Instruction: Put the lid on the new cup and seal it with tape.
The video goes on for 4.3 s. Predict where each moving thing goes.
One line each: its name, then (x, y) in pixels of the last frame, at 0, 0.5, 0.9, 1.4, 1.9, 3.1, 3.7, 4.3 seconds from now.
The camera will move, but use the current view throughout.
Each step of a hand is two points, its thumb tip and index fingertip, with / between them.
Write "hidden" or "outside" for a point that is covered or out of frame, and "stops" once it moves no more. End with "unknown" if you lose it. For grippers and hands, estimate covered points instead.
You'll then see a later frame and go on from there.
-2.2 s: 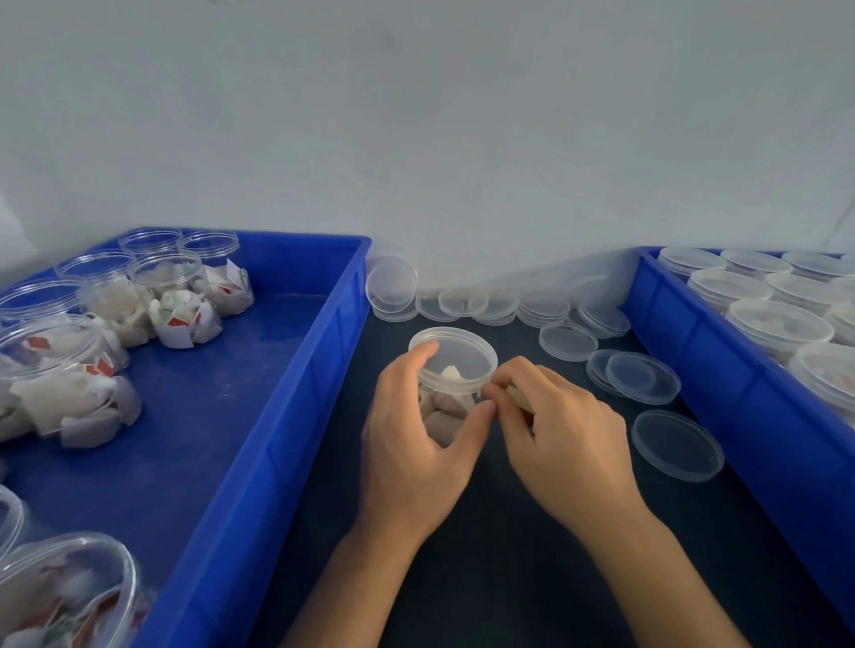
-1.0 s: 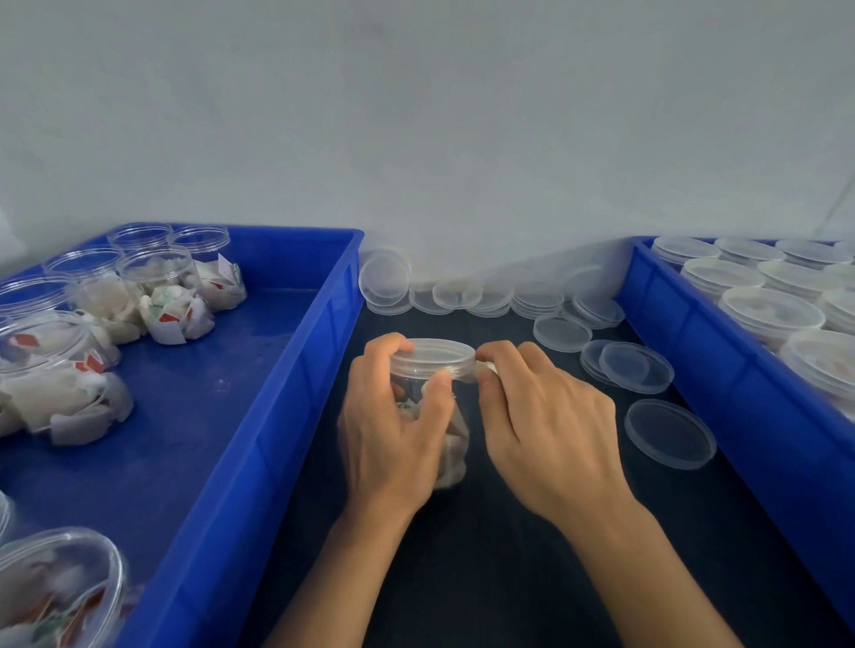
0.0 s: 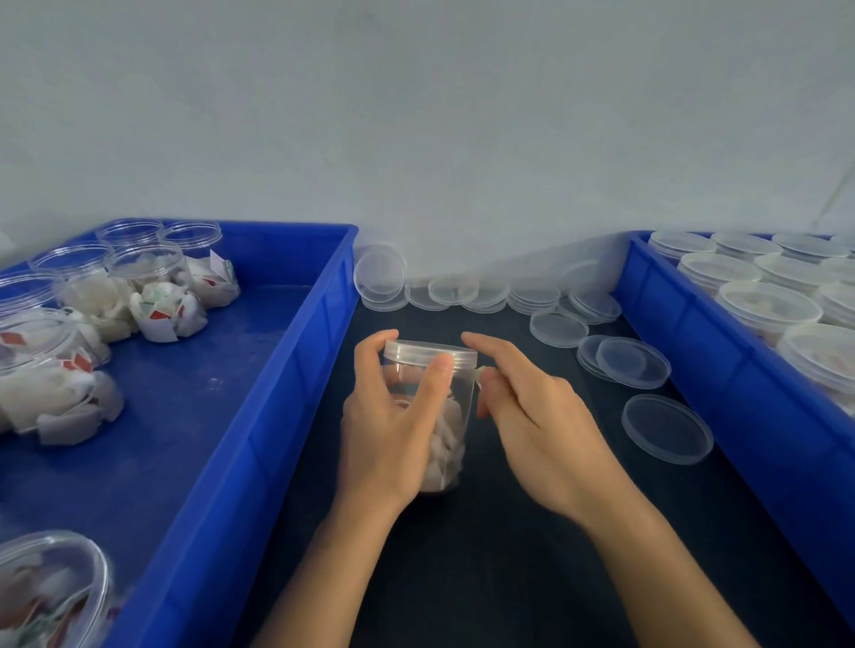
clear lidded cup of sachets: (430, 418) (432, 423) (434, 429) (437, 429) (419, 401) (426, 406) (417, 420) (428, 436)
roll of clear tape: hidden hidden (524, 400) (505, 414) (488, 421) hidden hidden hidden
left hand: (441, 363)/(405, 333) (436, 360)/(414, 338) (426, 362)/(426, 348) (412, 350)/(401, 347) (448, 364)/(408, 339) (456, 369)/(423, 338) (434, 365)/(392, 322) (430, 369)/(418, 331)
right hand: (493, 370)/(466, 331) (487, 377)/(477, 353) (485, 383)/(472, 356) (483, 385)/(480, 376) (483, 386)/(460, 354) (486, 383)/(459, 352) (478, 382)/(462, 345) (475, 386)/(466, 372)

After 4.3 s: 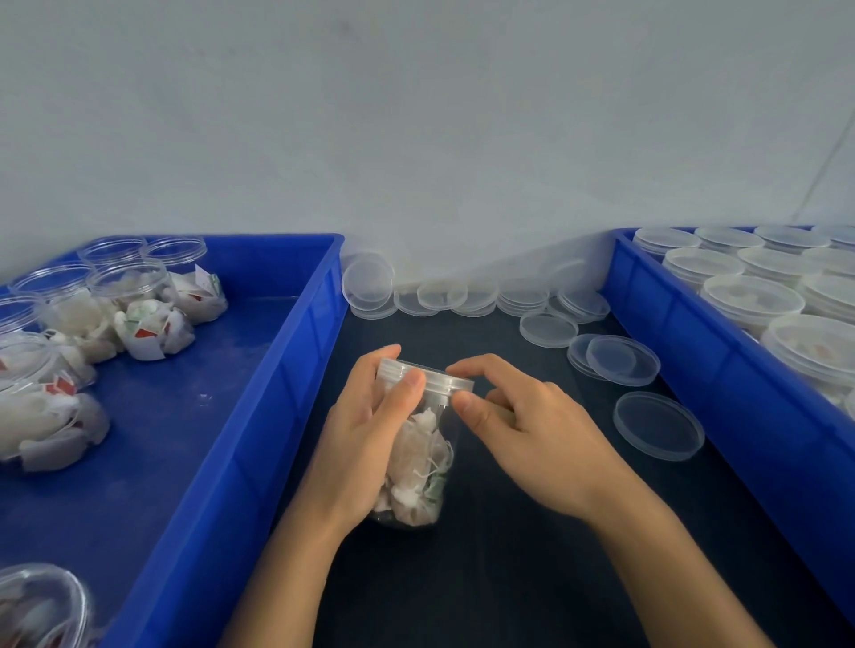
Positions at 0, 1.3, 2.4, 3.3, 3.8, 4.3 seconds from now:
clear lidded cup of sachets: (417, 445) (417, 446) (417, 441) (412, 421) (413, 439) (418, 444)
left hand: (414, 378)/(404, 340) (404, 375)/(408, 354) (422, 377)/(403, 368) (461, 382)/(385, 337) (425, 376)/(391, 345) (424, 379)/(396, 354)
right hand: (463, 392)/(454, 378) (462, 393)/(460, 388) (476, 389)/(460, 364) (466, 389)/(446, 369) (477, 389)/(453, 367) (468, 391)/(439, 368)

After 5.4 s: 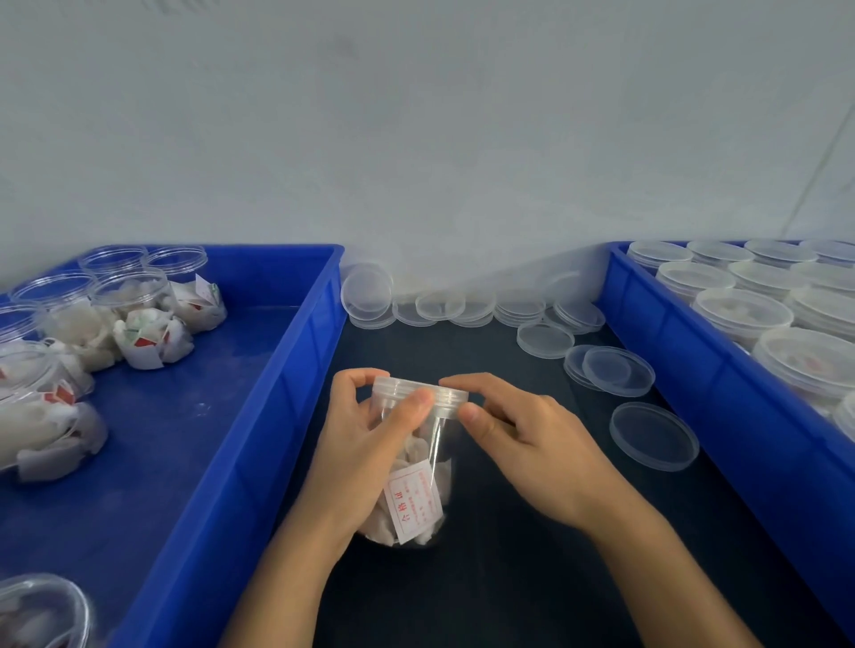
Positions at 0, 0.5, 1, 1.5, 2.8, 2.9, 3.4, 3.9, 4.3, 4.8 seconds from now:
clear lidded cup of sachets: (413, 462) (408, 448) (406, 458) (407, 458) (399, 458) (400, 459) (392, 453) (435, 471) stops
roll of clear tape: hidden (480, 417) (478, 407) hidden hidden hidden (549, 390) (508, 420) (507, 415) hidden
left hand: (436, 395)/(394, 378) (444, 398)/(376, 335) (390, 383)/(391, 356) (451, 417)/(392, 350) (438, 409)/(386, 356) (433, 406)/(389, 362) (381, 359)/(443, 415) (447, 395)/(447, 419) (434, 388)/(430, 365) (422, 399)/(430, 378)
right hand: (467, 405)/(445, 386) (453, 402)/(441, 380) (463, 407)/(440, 390) (455, 404)/(471, 387) (453, 405)/(511, 436) (459, 405)/(509, 437) (573, 366)/(604, 406) (478, 431)/(516, 452) (472, 439)/(506, 469) (473, 417)/(470, 422)

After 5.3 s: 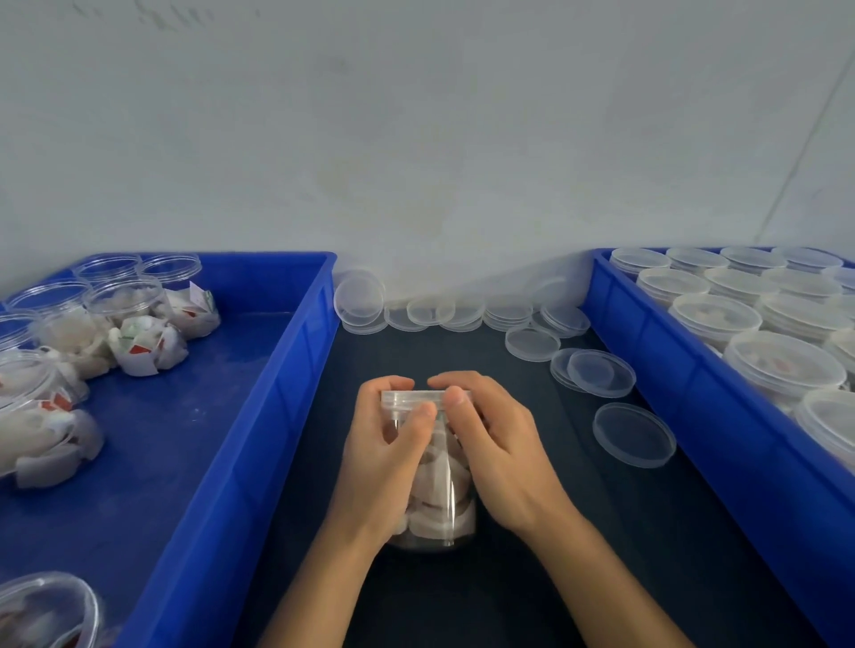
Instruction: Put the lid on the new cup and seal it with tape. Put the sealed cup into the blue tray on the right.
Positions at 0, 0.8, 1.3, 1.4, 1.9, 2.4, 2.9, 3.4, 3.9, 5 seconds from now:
clear lidded cup of sachets: (430, 470) (490, 399) (618, 214) (635, 205) (651, 224) stops
clear cup of sachets with red tag: (39, 421) (39, 421) (39, 421) (39, 421) (39, 421) (39, 421) (39, 421) (39, 421) hidden (299, 224)
left hand: (426, 406)/(417, 386) (496, 394)/(456, 329) (629, 206)/(593, 203) (651, 200)/(620, 200) (655, 215)/(618, 207) (503, 245)/(507, 244) (385, 423)/(403, 404) (358, 356)/(365, 332) outside (302, 249)/(284, 222)
right hand: (454, 387)/(429, 387) (461, 377)/(470, 317) (586, 180)/(617, 151) (610, 176)/(641, 148) (635, 179)/(666, 170) (515, 212)/(514, 199) (396, 411)/(387, 421) (374, 370)/(374, 394) (50, 392)/(33, 383) (369, 268)/(336, 258)

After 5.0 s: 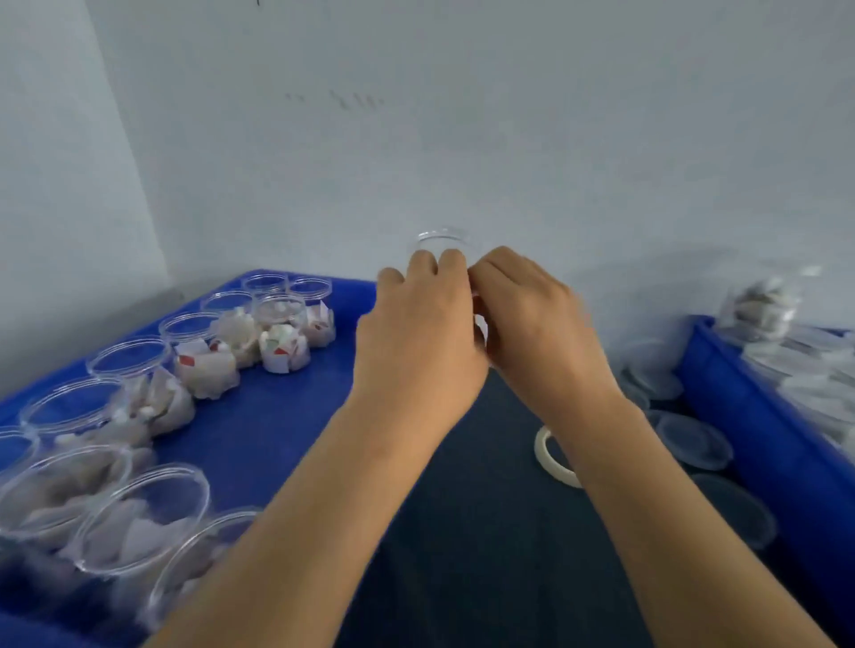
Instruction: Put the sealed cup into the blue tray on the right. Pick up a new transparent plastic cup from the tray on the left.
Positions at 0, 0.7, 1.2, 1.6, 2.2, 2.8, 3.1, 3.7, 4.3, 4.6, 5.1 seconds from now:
clear cup of sachets with red tag: (444, 274) (493, 403) (494, 404) (496, 404) (509, 408) (517, 411) (512, 411) (521, 416) (511, 411) (508, 409) (503, 409)
round translucent plastic lid: (623, 400) (623, 400) (621, 395) (593, 375) (537, 351) (524, 370) (525, 372) (534, 380) (518, 375) (514, 372) (509, 371)
left hand: (459, 300)/(454, 280) (519, 426)/(482, 366) (524, 424)/(470, 370) (526, 427)/(473, 373) (539, 433)/(485, 371) (545, 441)/(498, 372) (537, 440)/(495, 372) (546, 440)/(506, 370) (538, 431)/(485, 365) (541, 431)/(481, 366) (530, 422)/(472, 363)
right hand: (502, 319)/(480, 309) (519, 402)/(500, 384) (599, 410)/(601, 404) (592, 387)/(593, 355) (553, 322)/(547, 313) (543, 332)/(524, 353) (515, 372)/(513, 360) (529, 375)/(526, 367) (514, 377)/(520, 375) (504, 398)/(511, 371) (500, 395)/(502, 376)

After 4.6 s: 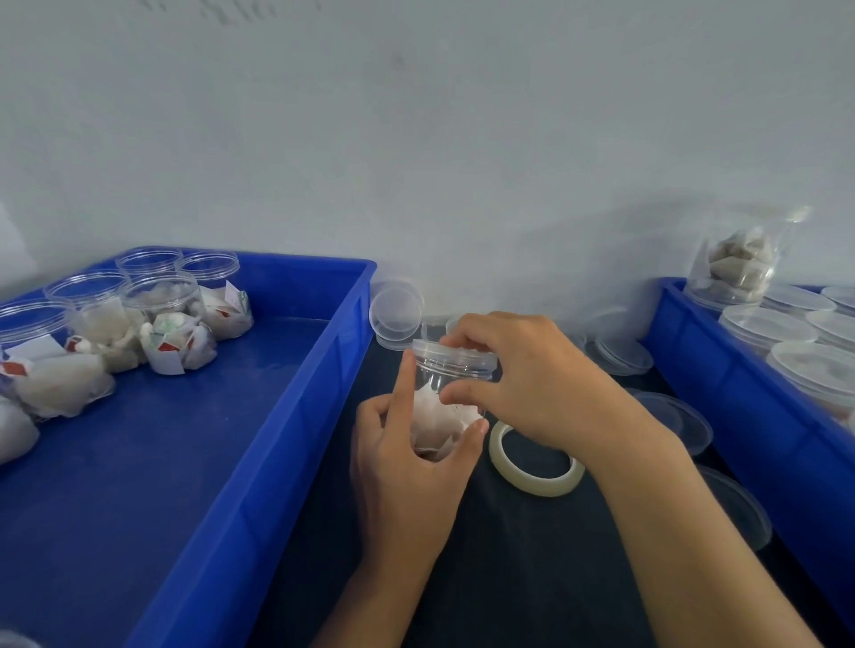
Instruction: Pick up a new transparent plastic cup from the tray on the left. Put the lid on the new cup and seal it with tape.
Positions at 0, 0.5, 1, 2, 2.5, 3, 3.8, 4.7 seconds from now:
clear cup of sachets with red tag: (448, 405) (439, 406) (475, 417) (485, 444) (492, 460) (470, 420) stops
round translucent plastic lid: (454, 357) (445, 356) (494, 371) (500, 376) (507, 388) (489, 375) stops
left hand: (487, 432)/(405, 354) (473, 422)/(394, 350) (498, 446)/(435, 358) (473, 446)/(459, 373) (470, 442)/(470, 382) (488, 445)/(444, 359) (497, 449)/(453, 366) (505, 451)/(451, 365)
right hand: (438, 393)/(446, 357) (433, 390)/(436, 364) (481, 366)/(468, 339) (527, 407)/(472, 354) (537, 415)/(476, 366) (479, 369)/(471, 342) (464, 365)/(466, 331) (469, 388)/(460, 343)

